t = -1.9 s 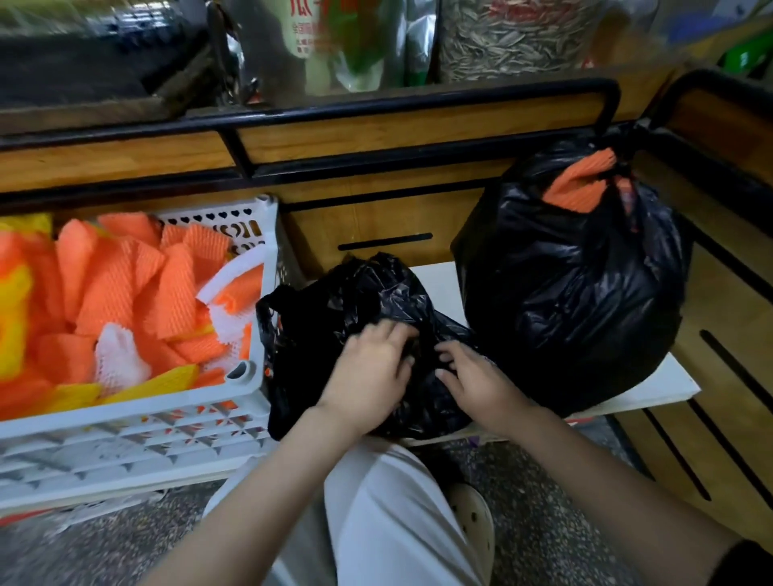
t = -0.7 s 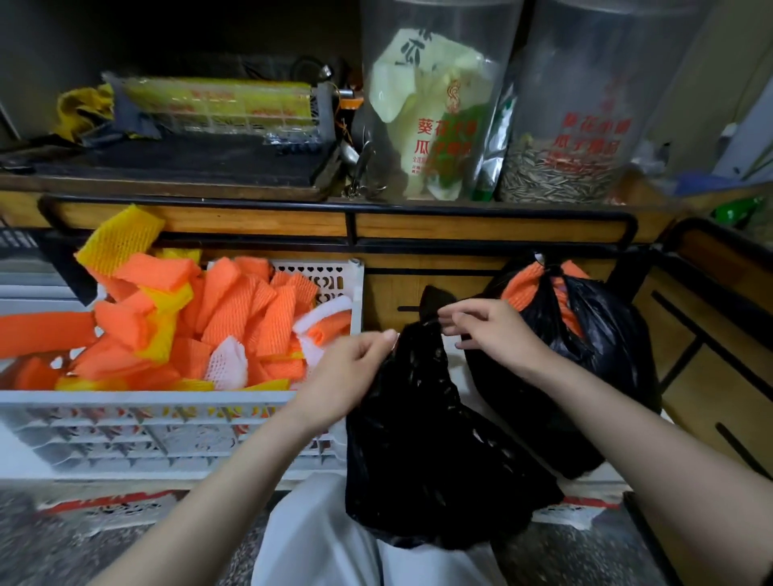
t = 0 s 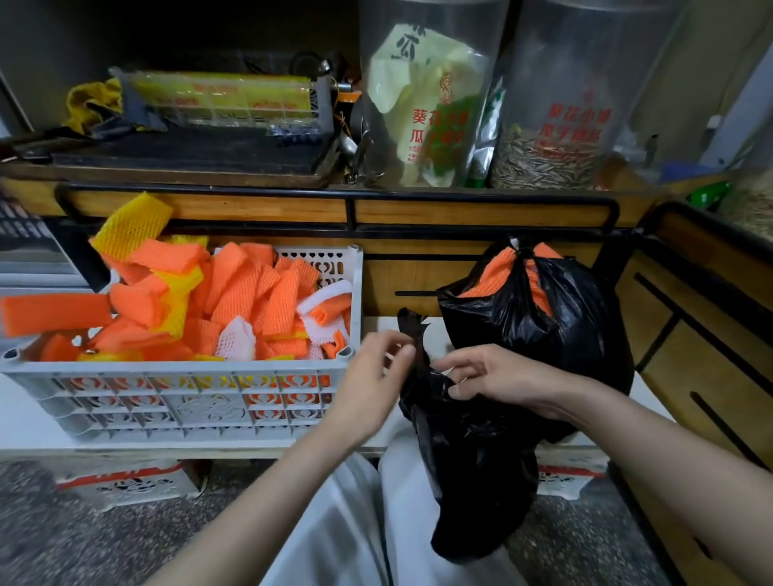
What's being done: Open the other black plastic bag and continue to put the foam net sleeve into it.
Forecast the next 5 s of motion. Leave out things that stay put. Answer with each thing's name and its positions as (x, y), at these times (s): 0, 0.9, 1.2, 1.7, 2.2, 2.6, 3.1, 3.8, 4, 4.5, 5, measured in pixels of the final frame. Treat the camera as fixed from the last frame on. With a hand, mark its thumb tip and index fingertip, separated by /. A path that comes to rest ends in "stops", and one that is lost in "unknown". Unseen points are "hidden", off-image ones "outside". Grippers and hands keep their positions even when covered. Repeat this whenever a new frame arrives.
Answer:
black plastic bag: (473, 465) (453, 446) (422, 423) (437, 380) (407, 365) (400, 340) (379, 286) stops
bunch of orange and yellow foam sleeves: hidden hidden hidden hidden hidden hidden hidden (212, 266) (208, 266) (210, 208) (262, 182)
left hand: (415, 340)/(415, 341) (423, 371)/(433, 362) (379, 355)/(382, 361) (367, 315)/(358, 277) (362, 263)/(357, 277) (344, 235)/(344, 250) (275, 265)/(271, 264) (200, 283)/(173, 245) (177, 270)/(170, 248) (155, 210)/(142, 200) (294, 225)/(271, 178)
right hand: (445, 394)/(424, 370) (436, 330)/(473, 305) (464, 300)/(457, 299) (489, 230)/(482, 243) (430, 197)/(426, 207) (414, 179)/(416, 191) (328, 209)/(331, 197) (226, 272)/(252, 251) (220, 276)/(240, 273) (241, 210)/(261, 199) (289, 174)/(288, 177)

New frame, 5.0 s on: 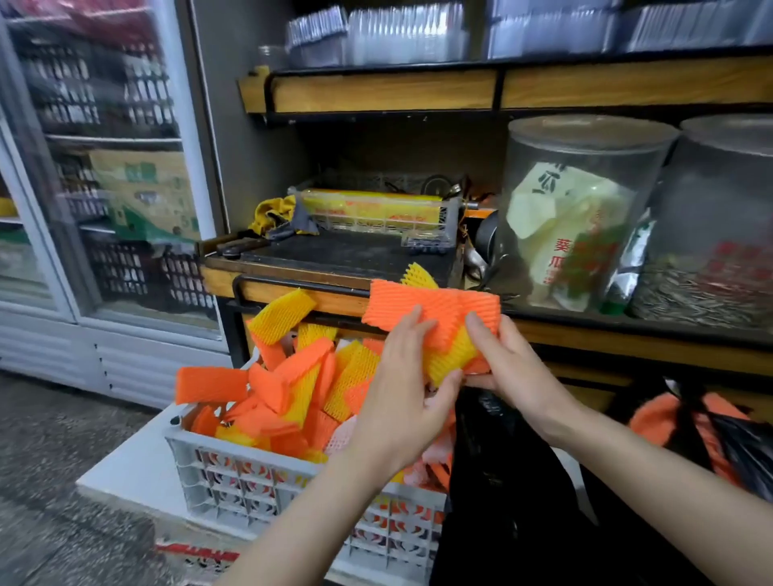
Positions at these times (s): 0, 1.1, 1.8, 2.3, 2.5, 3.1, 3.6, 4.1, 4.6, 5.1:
black plastic bag: (513, 501) outside (502, 572) (517, 515) (542, 473) (530, 540) outside (531, 529) stops
bunch of orange and yellow foam sleeves: (437, 320) (593, 537) (660, 440) (631, 456) (636, 380) (545, 459) (552, 547) stops
bunch of orange and yellow foam sleeves: hidden hidden hidden hidden hidden hidden (380, 392) (380, 392) (377, 391) (379, 366)
left hand: (465, 367)/(440, 313) (471, 466)/(495, 442) (537, 382)/(534, 397) (566, 370)/(562, 386) (572, 363)/(574, 377) (548, 356)/(550, 367) (499, 438)/(501, 440) (345, 394)/(340, 368) (323, 390)/(292, 355) (299, 354)/(297, 342)
right hand: (461, 314)/(454, 312) (624, 556)/(624, 501) (762, 493)/outside (679, 490)/(690, 444) (675, 409)/(704, 375) (569, 477)/(561, 428) (533, 386)/(531, 374) (394, 379)/(414, 357) (386, 385)/(402, 374) (391, 355)/(406, 344)

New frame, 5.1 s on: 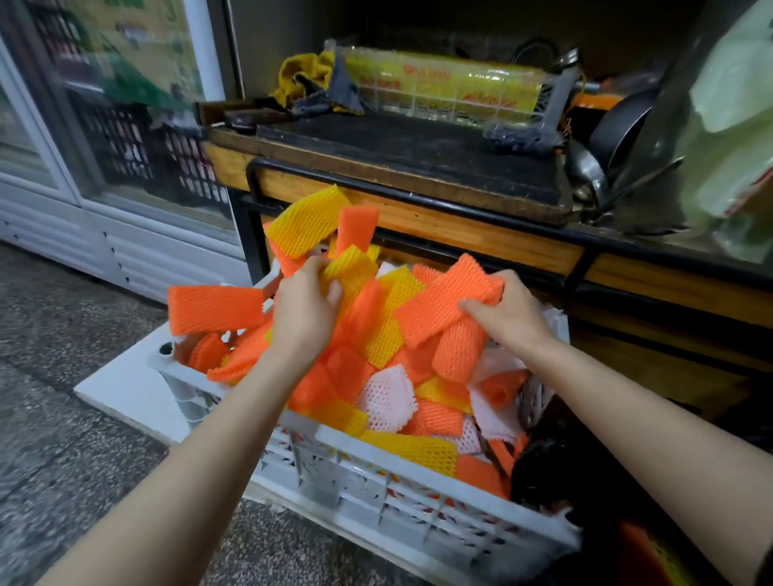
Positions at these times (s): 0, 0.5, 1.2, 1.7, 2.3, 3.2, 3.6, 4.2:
black plastic bag: (604, 495) (604, 495) (604, 495) (604, 495) (604, 495) (603, 490) outside outside
bunch of orange and yellow foam sleeves: (441, 308) (510, 284) (709, 444) outside outside outside (696, 443) (681, 554)
left hand: (332, 279)/(330, 262) (501, 302)/(487, 270) (668, 356)/(663, 359) outside (761, 542)/(748, 452) (744, 374)/(758, 403) (696, 349)/(713, 377) (666, 375)/(680, 394)
right hand: (460, 295)/(480, 282) (519, 325)/(552, 288) (743, 457)/outside outside outside outside (722, 494)/(752, 440) (705, 526)/(692, 496)

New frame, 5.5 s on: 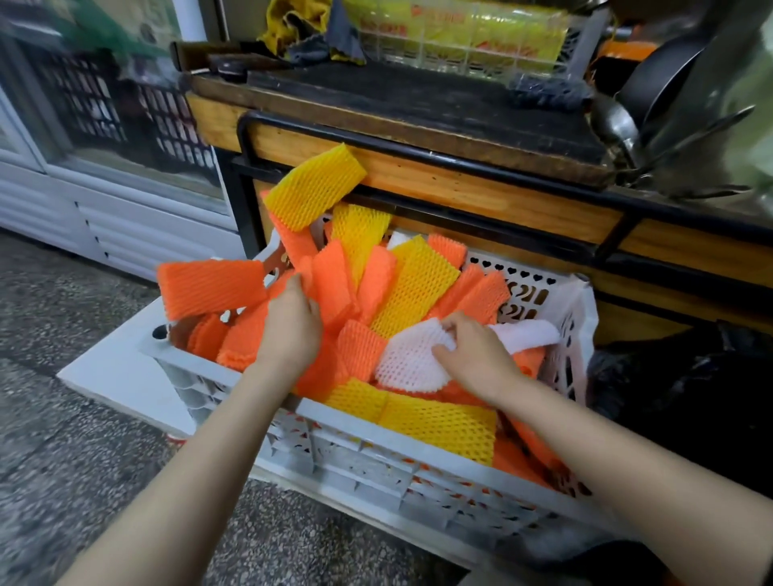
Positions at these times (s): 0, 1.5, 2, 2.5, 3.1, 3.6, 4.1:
black plastic bag: (682, 405) (682, 405) (682, 405) (682, 405) (682, 405) (682, 405) outside
bunch of orange and white foam sleeves: (429, 344) (443, 303) (507, 280) outside outside outside outside
left hand: (303, 294)/(294, 266) (336, 298)/(318, 271) (455, 292)/(448, 234) outside outside (651, 403)/(626, 353) outside
right hand: (435, 339)/(437, 317) (452, 295)/(470, 288) (516, 270)/(541, 270) outside outside outside outside

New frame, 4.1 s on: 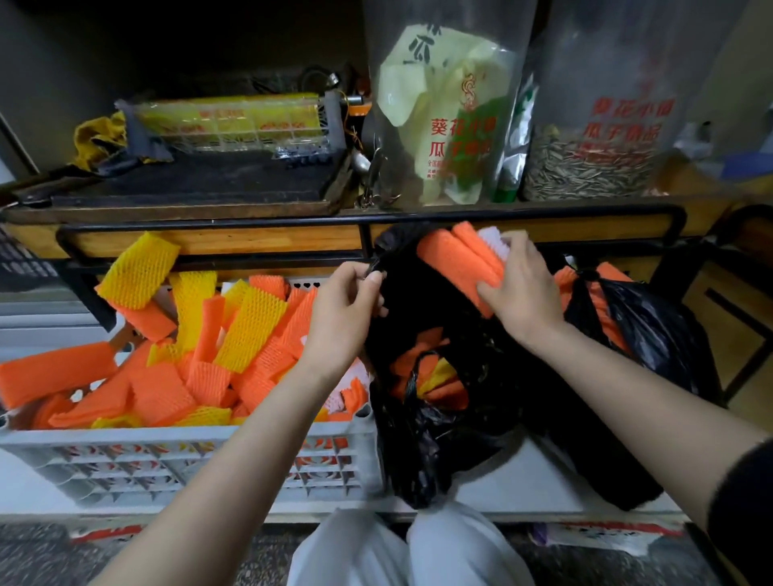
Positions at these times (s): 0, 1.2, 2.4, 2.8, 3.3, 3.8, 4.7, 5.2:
black plastic bag: (441, 387) (347, 315) stops
bunch of orange and white foam sleeves: (465, 263) (423, 342) stops
bunch of yellow, orange and white foam sleeves: hidden (222, 326) (220, 310) (216, 302) (186, 307) (197, 313) (236, 315) (241, 310)
left hand: (374, 272)/(382, 284) (334, 314)/(337, 326) (179, 311)/(183, 309) (195, 307)/(208, 311) (186, 307)/(171, 299) (204, 313)/(198, 318) (235, 322)/(211, 307) (240, 320)/(231, 312)
right hand: (480, 279)/(501, 245) (386, 296)/(388, 284) (247, 317)/(252, 325) (233, 302)/(242, 296) (233, 351)/(261, 314) (246, 321)/(252, 306) (319, 350)/(321, 323) (306, 281)/(314, 281)

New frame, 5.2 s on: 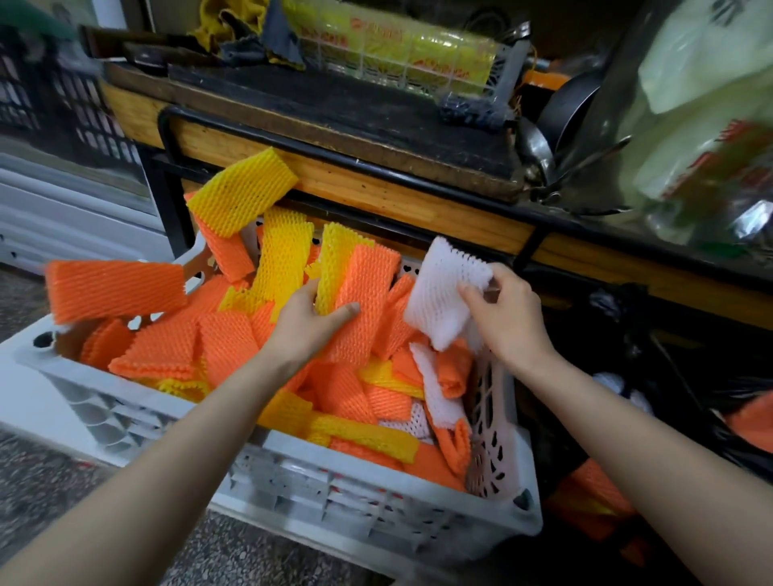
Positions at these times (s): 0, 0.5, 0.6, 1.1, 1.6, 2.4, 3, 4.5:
black plastic bag: (616, 447) (616, 447) (616, 447) (616, 447) (642, 560) (639, 518) (638, 518) (617, 404)
bunch of yellow, orange and white foam sleeves: (368, 290) (500, 243) (602, 227) outside (741, 465) (605, 416) (622, 442) hidden
left hand: (359, 300)/(343, 283) (463, 217)/(481, 243) (533, 192)/(593, 238) outside (600, 333)/(596, 336) (601, 312)/(614, 333) (590, 347)/(599, 361) (343, 325)/(332, 304)
right hand: (461, 279)/(466, 282) (486, 335)/(517, 246) (544, 352)/(603, 220) outside (752, 489)/(764, 426) (610, 412)/(617, 371) (675, 398)/(664, 368) (420, 357)/(429, 331)

